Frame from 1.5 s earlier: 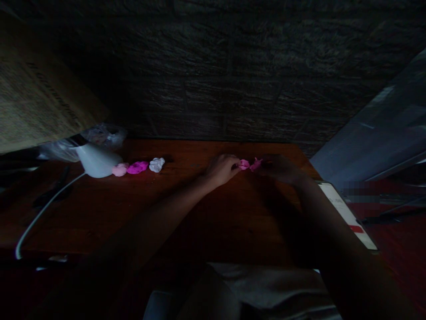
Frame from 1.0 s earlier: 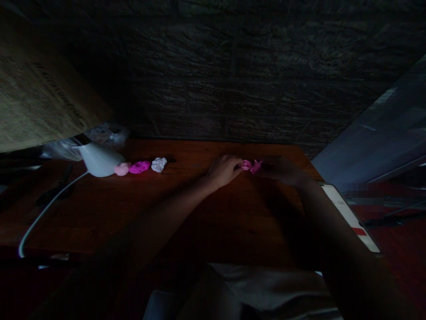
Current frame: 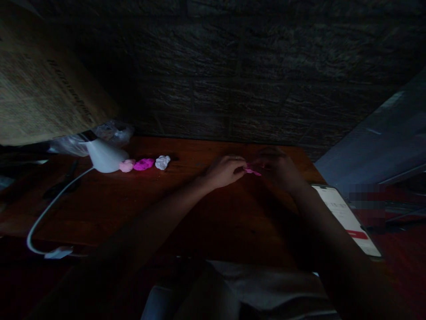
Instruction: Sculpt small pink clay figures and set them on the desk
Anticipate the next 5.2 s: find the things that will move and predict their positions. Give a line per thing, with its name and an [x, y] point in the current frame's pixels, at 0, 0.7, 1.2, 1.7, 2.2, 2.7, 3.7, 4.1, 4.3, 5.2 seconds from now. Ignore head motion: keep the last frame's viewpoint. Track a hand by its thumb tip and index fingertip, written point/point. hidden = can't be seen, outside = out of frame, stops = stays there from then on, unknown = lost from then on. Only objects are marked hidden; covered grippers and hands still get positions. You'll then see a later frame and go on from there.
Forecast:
right hand: [251, 165]/[248, 169] [259, 165]/[252, 166] [257, 170]/[251, 169] [256, 172]/[252, 172] [257, 173]/[254, 174] [255, 175]/[250, 173] [274, 147]/[269, 152] [256, 174]/[247, 171] [256, 173]/[248, 173] [253, 173]/[248, 175]

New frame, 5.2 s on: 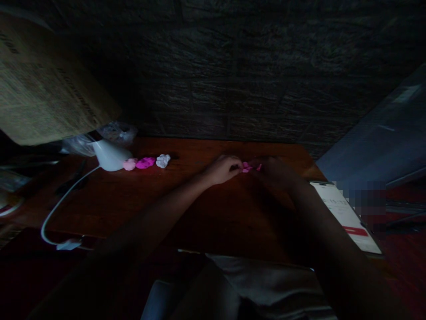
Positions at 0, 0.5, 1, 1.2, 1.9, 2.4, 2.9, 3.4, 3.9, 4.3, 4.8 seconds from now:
right hand: [251, 170]/[246, 172] [253, 172]/[247, 172] [261, 170]/[260, 163] [256, 172]/[255, 169] [258, 172]/[256, 168] [257, 172]/[256, 168] [257, 173]/[256, 170] [258, 175]/[256, 168] [260, 169]/[260, 163] [256, 167]/[252, 167] [253, 172]/[247, 170]

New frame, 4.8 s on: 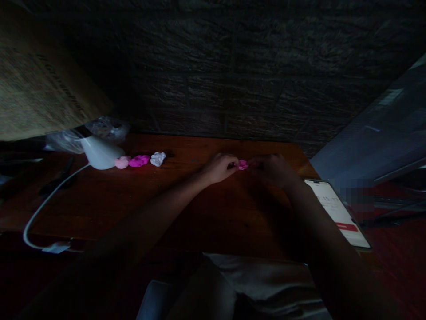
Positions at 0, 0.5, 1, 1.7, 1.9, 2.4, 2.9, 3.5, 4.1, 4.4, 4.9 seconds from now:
right hand: [249, 170]/[244, 169] [265, 151]/[262, 153] [256, 158]/[252, 160] [245, 171]/[234, 163] [246, 171]/[235, 163] [254, 159]/[247, 155] unknown

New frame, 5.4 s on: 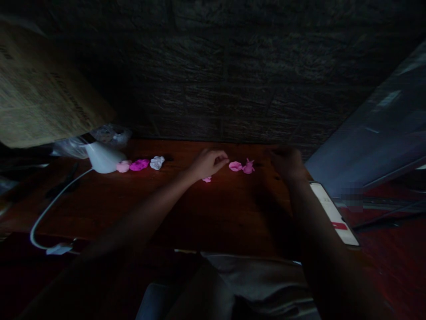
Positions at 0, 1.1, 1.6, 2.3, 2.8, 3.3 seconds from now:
pink clay lump: [207, 179] [207, 179] [207, 179] [208, 170] [211, 172] [206, 174]
left hand: [227, 162]/[226, 164] [197, 151]/[188, 164] [198, 153]/[194, 163] [213, 173]/[216, 173] [216, 176]/[218, 177] [214, 176]/[214, 175]
right hand: [263, 152]/[263, 153] [234, 155]/[239, 169] [217, 172]/[217, 171] [214, 174]/[206, 173] [219, 177]/[212, 173] [216, 183]/[212, 179]

